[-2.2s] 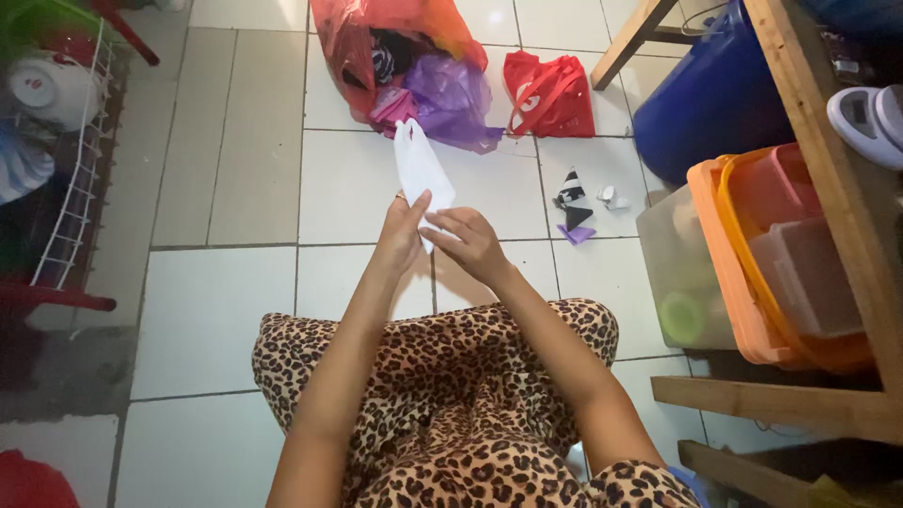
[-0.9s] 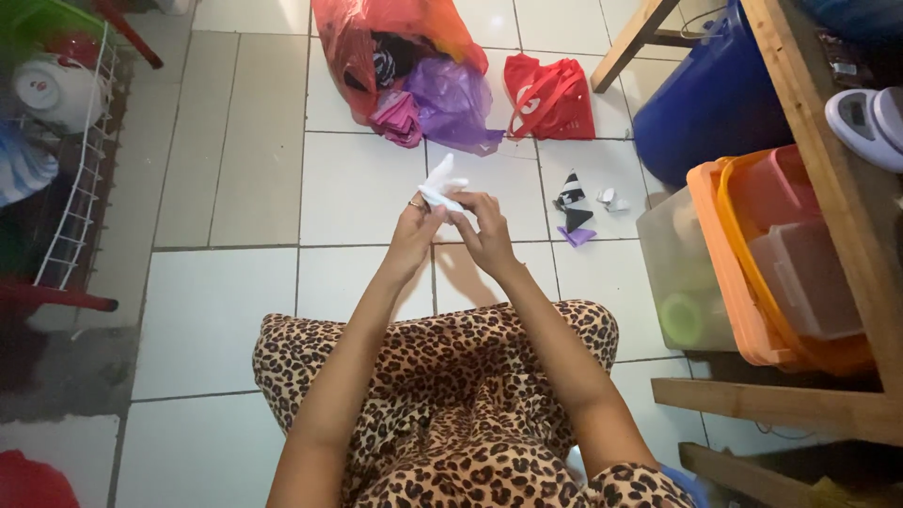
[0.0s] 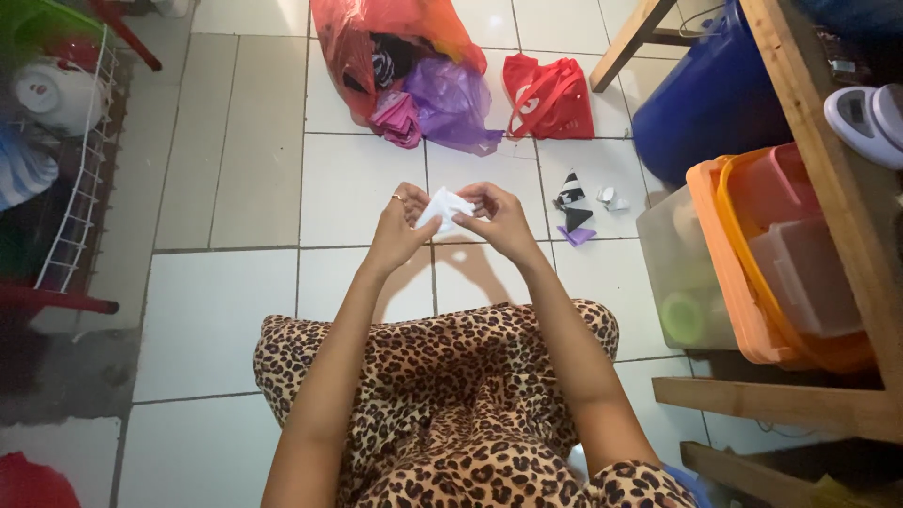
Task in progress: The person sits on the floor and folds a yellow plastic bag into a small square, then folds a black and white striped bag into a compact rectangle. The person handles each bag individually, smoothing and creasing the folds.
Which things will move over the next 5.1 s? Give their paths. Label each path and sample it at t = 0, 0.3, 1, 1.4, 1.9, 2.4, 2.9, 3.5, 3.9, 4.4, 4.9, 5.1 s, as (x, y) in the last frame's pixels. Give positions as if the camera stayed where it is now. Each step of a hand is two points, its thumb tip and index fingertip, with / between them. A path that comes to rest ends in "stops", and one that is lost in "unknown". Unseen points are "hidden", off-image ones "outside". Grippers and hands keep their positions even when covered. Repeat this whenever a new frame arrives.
white plastic bag: (444, 210) (431, 203) (411, 218) (408, 222) (410, 218) (417, 216) (423, 225) (429, 220) (427, 220) (438, 194) (553, 183) (575, 203)
left hand: (440, 218)/(428, 201) (429, 208)/(416, 188) (398, 190)/(416, 183) (388, 190)/(398, 205) (381, 189)/(393, 207) (401, 187)/(412, 206) (414, 198)/(423, 218) (432, 203)/(440, 215) (413, 197)/(415, 211) (431, 173)/(421, 188) (427, 193)/(436, 198) (414, 197)/(422, 199)
right hand: (455, 219)/(459, 196) (445, 222)/(449, 186) (429, 240)/(431, 227) (426, 246)/(421, 231) (426, 228)/(435, 221) (434, 215)/(439, 195) (430, 228)/(434, 218) (425, 222)/(424, 207) (430, 227)/(436, 221) (443, 204)/(439, 204) (551, 198)/(547, 197) (542, 213)/(532, 220)

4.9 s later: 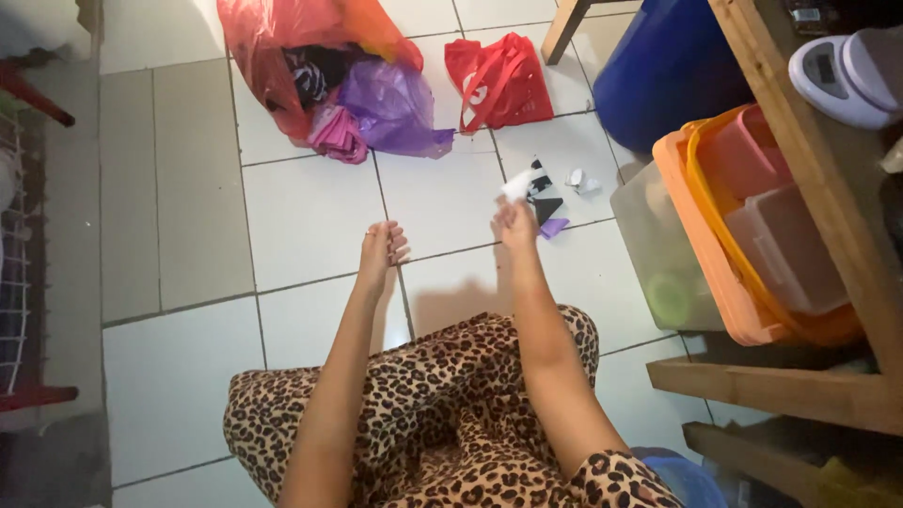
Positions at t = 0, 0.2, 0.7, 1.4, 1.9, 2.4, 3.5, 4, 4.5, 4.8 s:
white plastic bag: (518, 185) (545, 207) stops
yellow plastic bag: hidden hidden hidden (424, 56) (397, 56) (354, 198) (380, 244) (399, 262) (422, 208) (439, 211)
left hand: (384, 222)/(395, 225) (372, 227)/(381, 226) (355, 222)/(345, 212) (368, 257)/(352, 218) (365, 251)/(349, 214) (313, 208)/(329, 185) (301, 261)/(306, 235) (261, 266)/(290, 237) (280, 237)/(328, 234) (398, 257)/(387, 229)
right hand: (518, 198)/(515, 197) (512, 213)/(503, 221) (419, 186)/(415, 180) (408, 83)/(420, 58) (409, 80)/(406, 79) (404, 203)/(405, 167) (471, 204)/(465, 202) (522, 186)/(500, 191) (538, 162)/(503, 153) (510, 167)/(484, 156)

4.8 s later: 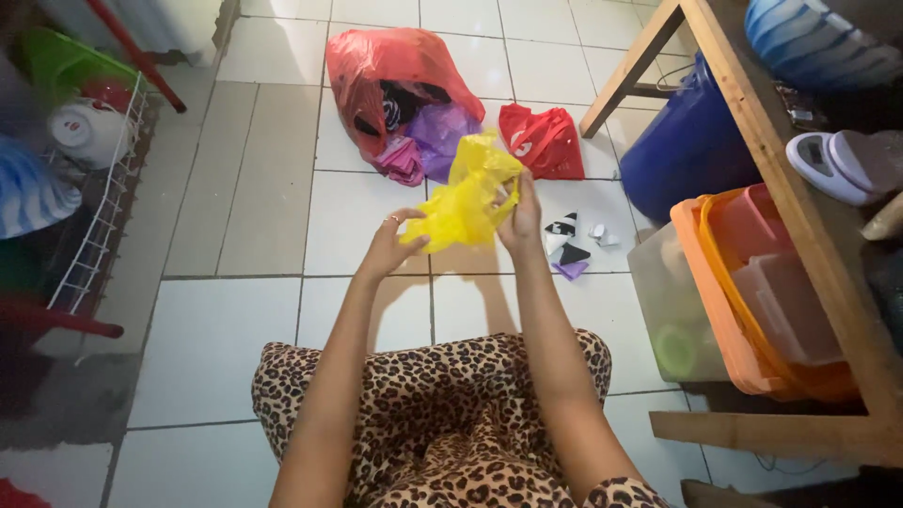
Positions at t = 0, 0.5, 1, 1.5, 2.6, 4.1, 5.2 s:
yellow plastic bag: (466, 202) (450, 211) (424, 200) (459, 229) (437, 230) (440, 219) (390, 249)
left hand: (425, 237)/(420, 213) (351, 205)/(350, 224) (319, 194)/(331, 199) (406, 232)/(377, 200) (326, 208)/(327, 215) (368, 190)/(368, 197) (322, 271)/(325, 257)
right hand: (528, 172)/(508, 161) (592, 155)/(592, 152) (492, 221)/(477, 211) (503, 187)/(485, 186) (531, 196)/(529, 185) (513, 143)/(510, 139) (467, 272)/(475, 263)

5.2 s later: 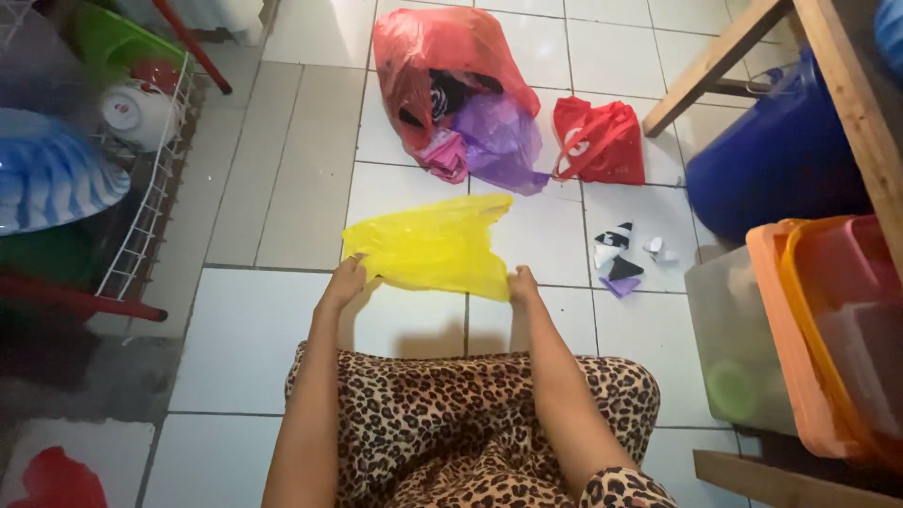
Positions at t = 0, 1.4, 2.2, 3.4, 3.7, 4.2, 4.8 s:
yellow plastic bag: (430, 247) (453, 241) (433, 176) (421, 245) (435, 243) (464, 259) (474, 267)
left hand: (361, 268)/(364, 253) (325, 240)/(326, 230) (349, 218)/(339, 209) (462, 257)/(454, 249) (450, 228)/(440, 222) (466, 229)/(457, 216) (465, 220)/(465, 200)
right hand: (507, 275)/(517, 265) (551, 218)/(547, 210) (521, 238)/(523, 236) (473, 234)/(479, 237) (497, 217)/(491, 226) (492, 194)/(481, 208) (475, 208)/(485, 195)

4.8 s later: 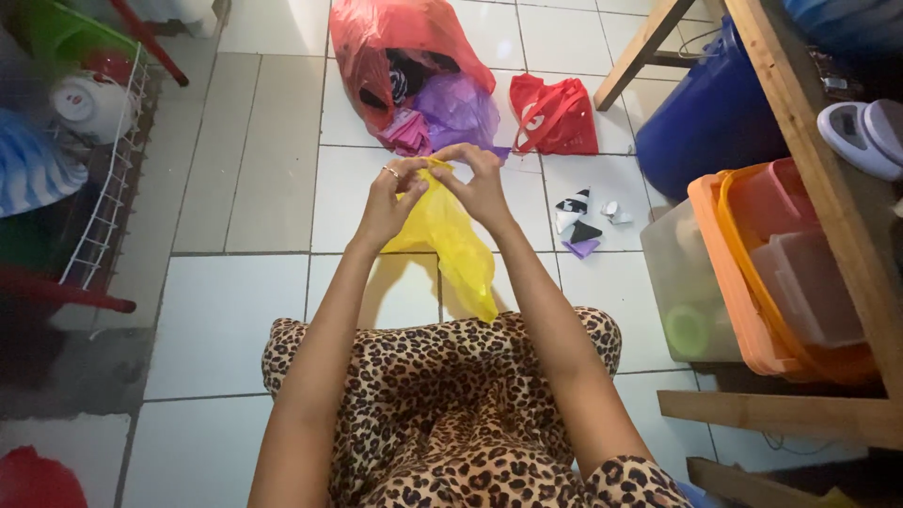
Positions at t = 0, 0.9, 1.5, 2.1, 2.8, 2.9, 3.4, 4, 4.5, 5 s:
yellow plastic bag: (437, 229) (425, 204) (481, 175) (414, 183) (446, 188) (464, 194) (490, 198) (471, 204) (465, 210) (415, 148)
left hand: (425, 184)/(424, 165) (398, 249)/(373, 216) (345, 182)/(327, 175) (318, 89)/(313, 94) (290, 187)/(303, 175) (316, 192)/(327, 178) (391, 234)/(387, 225) (349, 209)/(358, 213) (339, 212)/(335, 208) (302, 162)/(265, 159)
right hand: (434, 170)/(442, 158) (473, 99)/(472, 100) (648, 106)/(650, 110) (547, 243)/(526, 213) (554, 135)/(549, 146) (554, 132)/(547, 145) (560, 127)/(543, 141) (572, 152)/(568, 153) (569, 157)/(567, 157) (536, 156)/(538, 149)

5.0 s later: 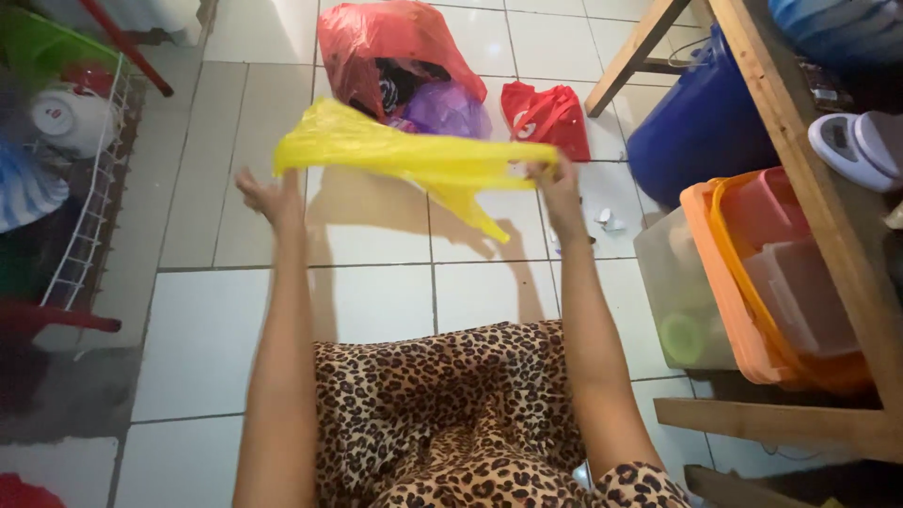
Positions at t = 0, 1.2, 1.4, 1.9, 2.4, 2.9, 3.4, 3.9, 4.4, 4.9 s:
yellow plastic bag: (409, 158) (368, 227) (368, 222) (386, 220) (402, 231) (420, 228) (464, 210) (437, 216) (428, 271) (418, 263)
left hand: (296, 173)/(258, 170) (433, 230)/(425, 226) (419, 227)/(416, 226) (418, 223)/(412, 223) (419, 211)/(423, 207) (426, 208)/(421, 193) (344, 230)/(338, 213) (338, 199)/(330, 208) (338, 259)/(328, 262) (341, 255)/(346, 268)
right hand: (530, 165)/(532, 158) (436, 227)/(440, 225) (437, 224)/(445, 223) (435, 203)/(442, 203) (424, 216)/(435, 197) (449, 178)/(454, 177) (620, 120)/(619, 120) (576, 139)/(584, 132) (538, 237)/(548, 240) (527, 247)/(534, 264)

